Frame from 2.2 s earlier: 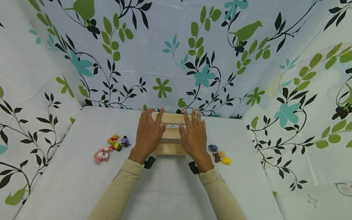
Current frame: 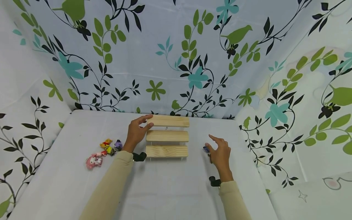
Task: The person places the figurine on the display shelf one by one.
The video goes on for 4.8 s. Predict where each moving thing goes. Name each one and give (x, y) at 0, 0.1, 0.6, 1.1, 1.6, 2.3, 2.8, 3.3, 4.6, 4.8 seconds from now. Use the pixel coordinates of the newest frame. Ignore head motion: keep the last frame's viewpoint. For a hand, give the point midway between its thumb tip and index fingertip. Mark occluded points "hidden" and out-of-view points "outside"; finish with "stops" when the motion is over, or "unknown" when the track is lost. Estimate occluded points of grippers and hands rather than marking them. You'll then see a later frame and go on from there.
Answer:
blue figurine: (206, 149) (206, 149) (209, 148) (211, 148) (208, 143) (200, 126) (190, 119) (183, 119) stops
right hand: (204, 139) (203, 141) (202, 147) (204, 147) (203, 142) (196, 125) (186, 118) (180, 119) (194, 124) (198, 126)

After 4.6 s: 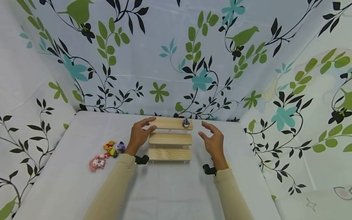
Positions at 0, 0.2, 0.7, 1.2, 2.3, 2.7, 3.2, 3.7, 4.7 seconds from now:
brown figurine: (214, 161) (214, 161) (214, 161) (214, 161) (209, 160) (209, 160) (207, 161) (207, 158) (193, 136)
right hand: (197, 127) (202, 129) (210, 137) (215, 147) (210, 155) (207, 156) (204, 160) (204, 157) (190, 135)

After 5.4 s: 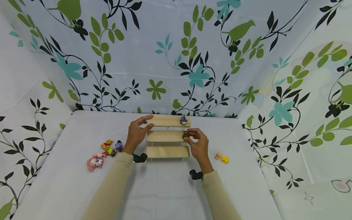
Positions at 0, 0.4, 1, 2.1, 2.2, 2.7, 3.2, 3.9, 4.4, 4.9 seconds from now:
right hand: (183, 133) (182, 133) (185, 133) (209, 145) (212, 146) (221, 152) (225, 153) (223, 154) (226, 153) (223, 154)

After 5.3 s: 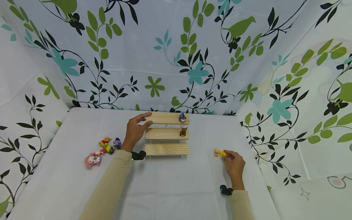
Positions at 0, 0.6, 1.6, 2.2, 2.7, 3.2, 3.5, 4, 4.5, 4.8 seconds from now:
yellow figurine: (223, 153) (216, 147) (190, 145) (183, 147) stops
right hand: (221, 153) (213, 147) (187, 144) (181, 146) (180, 147) (181, 147) (188, 144) (203, 144) (210, 146) (212, 147)

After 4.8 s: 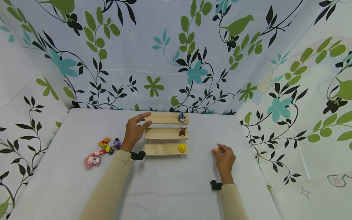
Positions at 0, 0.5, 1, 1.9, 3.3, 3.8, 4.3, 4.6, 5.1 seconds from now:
small peach figurine: (217, 150) (217, 150) (218, 150) (210, 139) (194, 119) (181, 114) (172, 115) (170, 116) (168, 118)
right hand: (212, 147) (212, 149) (215, 149) (207, 137) (191, 118) (178, 113) (169, 113) (166, 114) (164, 116)

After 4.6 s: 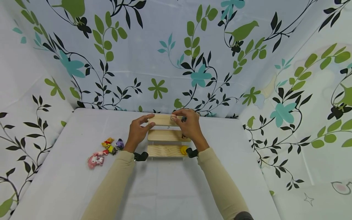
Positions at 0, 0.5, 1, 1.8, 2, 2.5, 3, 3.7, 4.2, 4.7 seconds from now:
right hand: (170, 116) (168, 117) (169, 116) (188, 115) (188, 117) (186, 120) stops

